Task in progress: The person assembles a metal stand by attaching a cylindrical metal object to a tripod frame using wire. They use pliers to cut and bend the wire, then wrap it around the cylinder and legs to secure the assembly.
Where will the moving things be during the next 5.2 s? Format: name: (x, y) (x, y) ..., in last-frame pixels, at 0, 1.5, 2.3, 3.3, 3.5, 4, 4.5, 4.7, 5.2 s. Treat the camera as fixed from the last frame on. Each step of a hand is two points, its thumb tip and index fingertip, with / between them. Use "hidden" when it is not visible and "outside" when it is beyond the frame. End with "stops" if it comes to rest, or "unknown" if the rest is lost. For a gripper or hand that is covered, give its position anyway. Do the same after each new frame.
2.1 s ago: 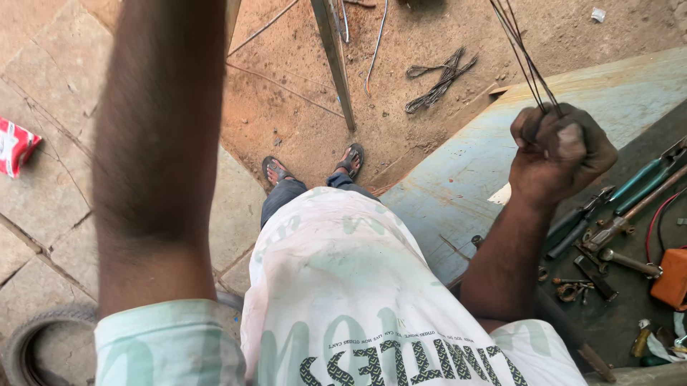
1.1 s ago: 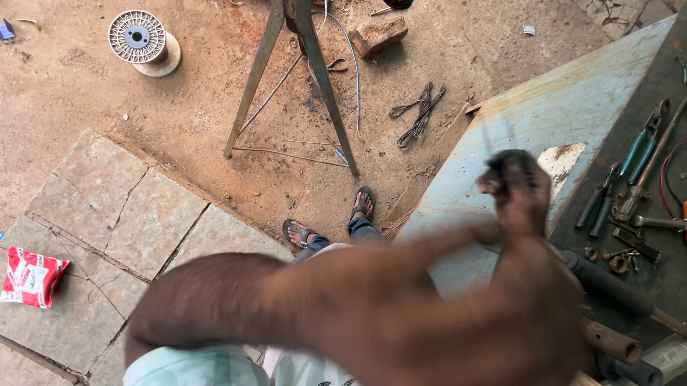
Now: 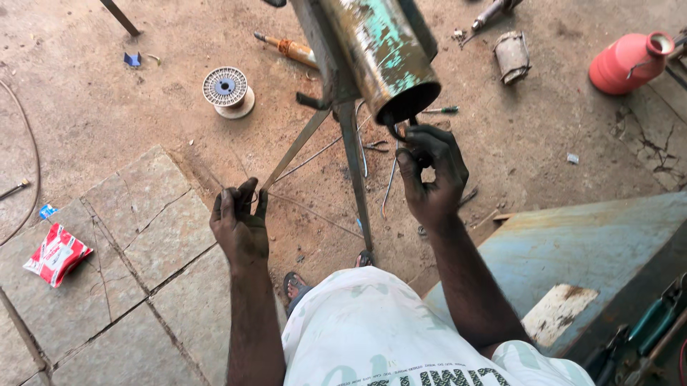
bundle of dark wire strands: (238, 189) (279, 183) (351, 194) (323, 179) (321, 175) (304, 174) (292, 198) (287, 209) (325, 206)
left hand: (224, 193)/(234, 195) (281, 188)/(292, 192) (351, 203)/(360, 206) (313, 184)/(323, 176) (303, 176)/(312, 171) (285, 184)/(298, 180) (288, 210)/(299, 204) (282, 220)/(293, 213) (319, 214)/(328, 209)
right hand: (395, 154)/(403, 143) (453, 184)/(458, 196) outside (328, 199)/(326, 186) (328, 193)/(325, 176) (388, 130)/(391, 118) (405, 108)/(411, 102) (397, 106)/(406, 98) (496, 207)/(490, 210)

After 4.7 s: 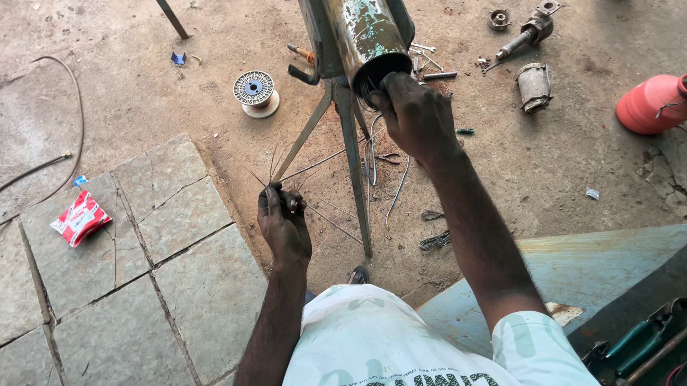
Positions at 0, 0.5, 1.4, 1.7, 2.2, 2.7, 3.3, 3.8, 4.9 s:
bundle of dark wire strands: (275, 182) (309, 183) (341, 193) (342, 198) (310, 189) (293, 191) (285, 173) (291, 184) (326, 67)
left hand: (269, 191)/(280, 187) (302, 190)/(312, 187) (339, 203)/(345, 200) (341, 208)/(346, 206) (306, 200)/(313, 195) (289, 194)/(298, 193) (285, 181)/(291, 181) (289, 191)/(297, 192) (366, 77)/(340, 66)
right hand: (377, 93)/(388, 88) (459, 192)/(457, 198) (546, 259)/(538, 241) (407, 221)/(400, 207) (316, 204)/(318, 193) (326, 186)/(329, 174) (410, 96)/(415, 96) (401, 100)/(400, 107) (395, 117)/(394, 133)

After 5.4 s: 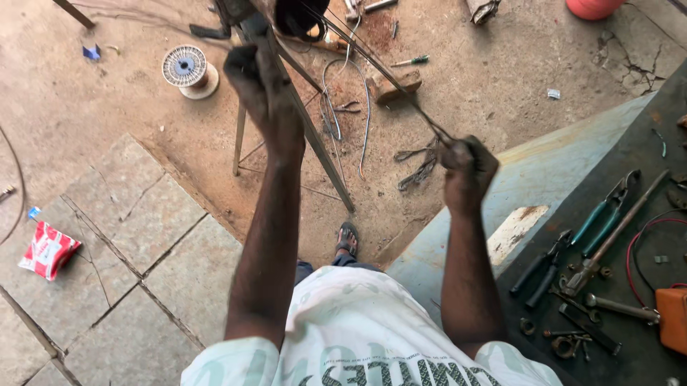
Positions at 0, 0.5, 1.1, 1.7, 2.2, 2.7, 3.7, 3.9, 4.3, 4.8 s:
bundle of dark wire strands: (228, 45) (223, 127) (256, 166) (229, 134) (205, 70) (240, 22) (244, 95) (247, 123) (260, 117) (167, 157)
left hand: (261, 55)/(257, 44) (237, 142)/(244, 134) (259, 176)/(265, 170) (229, 142)/(236, 138) (222, 77)/(231, 77) (295, 27)/(266, 22) (259, 109)/(269, 103) (257, 140)/(269, 136) (276, 146)/(288, 138) (188, 188)/(204, 180)
right hand: (461, 144)/(453, 159) (500, 177)/(490, 171) (280, 178)/(272, 170) (247, 151)/(243, 135) (334, 43)/(337, 37) (324, 6)/(330, 10) (557, 155)/(543, 164) (573, 146)/(559, 160) (580, 123)/(567, 136) (686, 156)/(675, 156)

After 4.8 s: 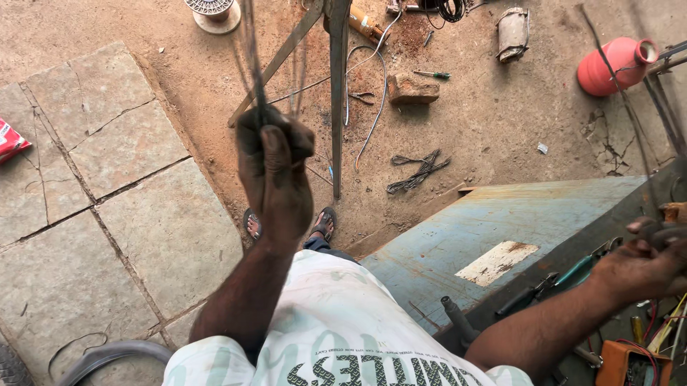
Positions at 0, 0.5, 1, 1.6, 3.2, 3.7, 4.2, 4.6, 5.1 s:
bundle of dark wire strands: (259, 91) (240, 113) (275, 107) (266, 66) (419, 79) (477, 115) (553, 200) (171, 78) (282, 123)
left hand: (270, 132)/(285, 129) (250, 118)/(259, 118) (280, 116)/(290, 112) (277, 73)/(287, 75) unknown
right hand: (679, 241)/(668, 238) (445, 148)/(440, 149) (304, 127)/(300, 122) (344, 91)/(352, 77) (426, 126)/(425, 112) (504, 189)/(494, 178) (618, 304)/(605, 288) (608, 304)/(604, 284) (357, 159)/(354, 142)

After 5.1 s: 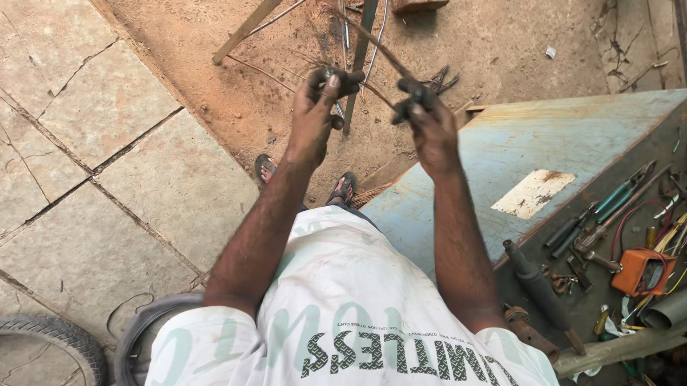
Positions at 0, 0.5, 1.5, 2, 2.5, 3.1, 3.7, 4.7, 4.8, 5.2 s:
bundle of dark wire strands: (325, 71) (309, 55) (341, 93) (331, 113) (313, 103) (293, 55) (279, 40) (259, 58) (264, 43) (281, 11)
left hand: (333, 79)/(338, 76) (320, 50)/(333, 56) (333, 133)/(337, 140) (350, 152)/(346, 142) (272, 57)/(264, 45) outside outside (233, 11)/(221, 20) outside outside
right hand: (416, 107)/(408, 86) (348, 80)/(352, 57) (360, 96)/(344, 93) (353, 104)/(336, 104) (337, 99)/(322, 100) (364, 82)/(312, 59) (340, 77)/(312, 67) (309, 121)/(298, 75) (313, 112)/(307, 70) (347, 104)/(330, 73)

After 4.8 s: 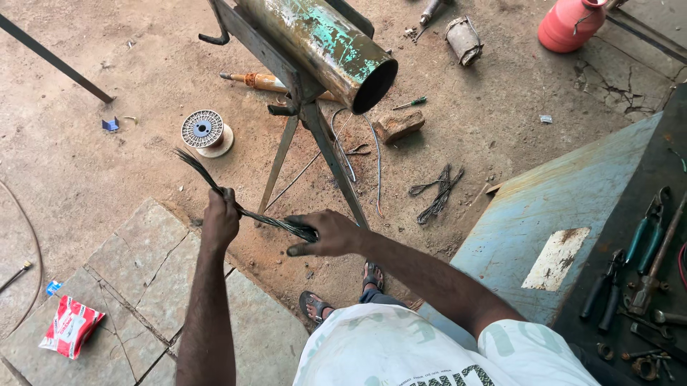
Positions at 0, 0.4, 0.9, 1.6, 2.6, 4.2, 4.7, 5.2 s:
bundle of dark wire strands: (253, 216) (252, 198) (300, 207) (446, 202) (556, 208) (453, 153) stops
left hand: (230, 190)/(228, 197) (220, 169)/(223, 168) (278, 180)/(272, 190) (305, 250)/(295, 253) (299, 270)/(290, 268) unknown
right hand: (294, 252)/(287, 222) (312, 238)/(300, 219) (350, 212)/(347, 210) (450, 234)/(459, 236) (511, 259)/(531, 251) (467, 208)/(477, 192) (372, 176)/(375, 146) (313, 132)/(319, 97)

